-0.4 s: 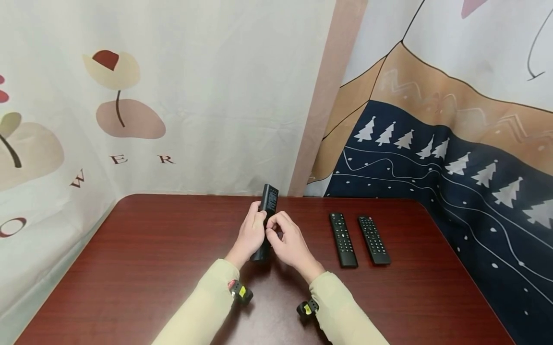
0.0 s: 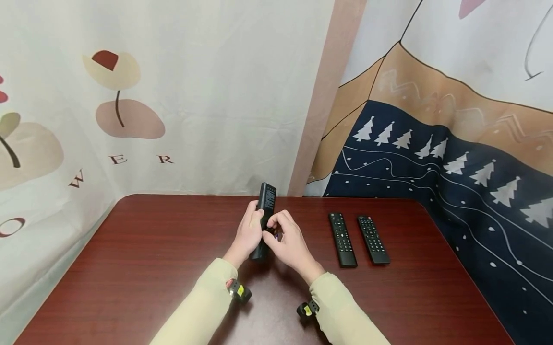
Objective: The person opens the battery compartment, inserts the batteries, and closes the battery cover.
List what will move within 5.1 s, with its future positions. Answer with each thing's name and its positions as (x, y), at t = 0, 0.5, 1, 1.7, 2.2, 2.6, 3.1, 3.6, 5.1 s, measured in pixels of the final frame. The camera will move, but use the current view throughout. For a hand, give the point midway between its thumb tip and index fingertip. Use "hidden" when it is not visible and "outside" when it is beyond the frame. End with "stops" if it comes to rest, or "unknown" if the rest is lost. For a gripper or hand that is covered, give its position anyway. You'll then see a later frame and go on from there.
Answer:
black remote control: (264, 220) (262, 221) (262, 222) (260, 223) (258, 223) (257, 223) (256, 223) (255, 223) (252, 223)
black battery cover: (268, 235) (269, 237) (270, 239) (274, 241) (281, 243) (288, 243) (298, 243) (306, 243) (309, 243)
left hand: (255, 206) (252, 207) (253, 208) (250, 209) (248, 209) (247, 209) (245, 209) (244, 208) (241, 209)
right hand: (259, 230) (259, 233) (262, 232) (267, 234) (274, 235) (280, 236) (289, 236) (295, 236) (299, 241)

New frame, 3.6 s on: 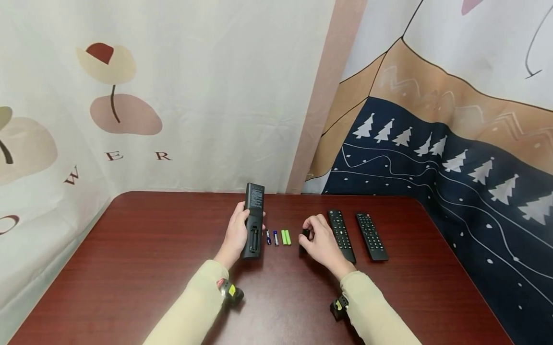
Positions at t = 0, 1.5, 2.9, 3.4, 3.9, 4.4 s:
right hand: (295, 234) (298, 238) (284, 236) (281, 239) stops

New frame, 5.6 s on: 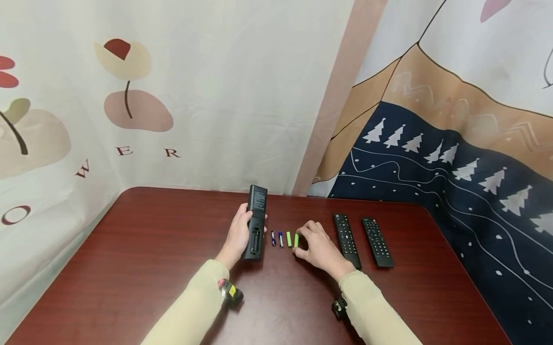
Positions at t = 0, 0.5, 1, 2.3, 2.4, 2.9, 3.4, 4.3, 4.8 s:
green battery: (296, 241) (295, 241) (293, 241) (288, 241) (287, 242) (282, 243) (280, 244) (274, 246) (270, 246)
right hand: (288, 244) (286, 243) (285, 243) (279, 244) (278, 244) (273, 245) (271, 245) (264, 245) (261, 247)

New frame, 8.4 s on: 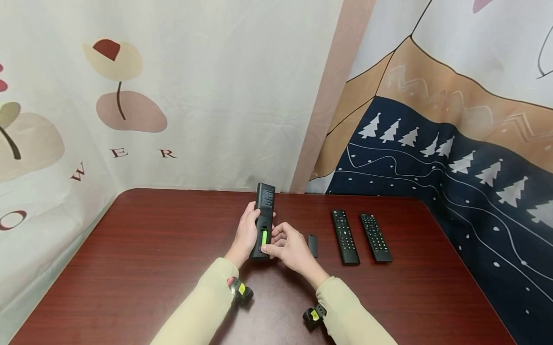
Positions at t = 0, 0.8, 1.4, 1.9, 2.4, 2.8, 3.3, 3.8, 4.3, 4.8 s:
green battery: hidden hidden (286, 235) (287, 235) (288, 234) (288, 233) (288, 232) (284, 229) (278, 229) (272, 232)
right hand: (259, 242) (270, 238) (277, 237) (278, 236) (277, 235) (277, 234) (278, 234) (275, 230) (271, 229) (264, 228)

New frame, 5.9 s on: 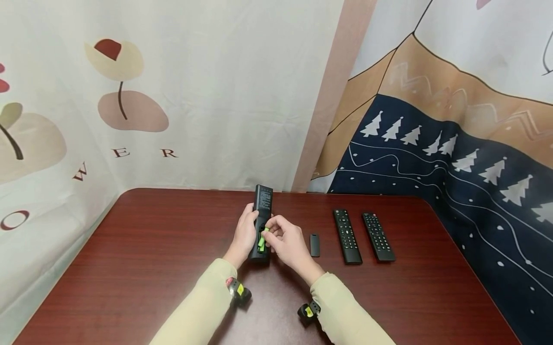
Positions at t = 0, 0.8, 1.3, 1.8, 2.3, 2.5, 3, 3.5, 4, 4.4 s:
right hand: (257, 232) (254, 235) (252, 235) (250, 236) (250, 235) (251, 235) (256, 233) (263, 234) (274, 232) (282, 232)

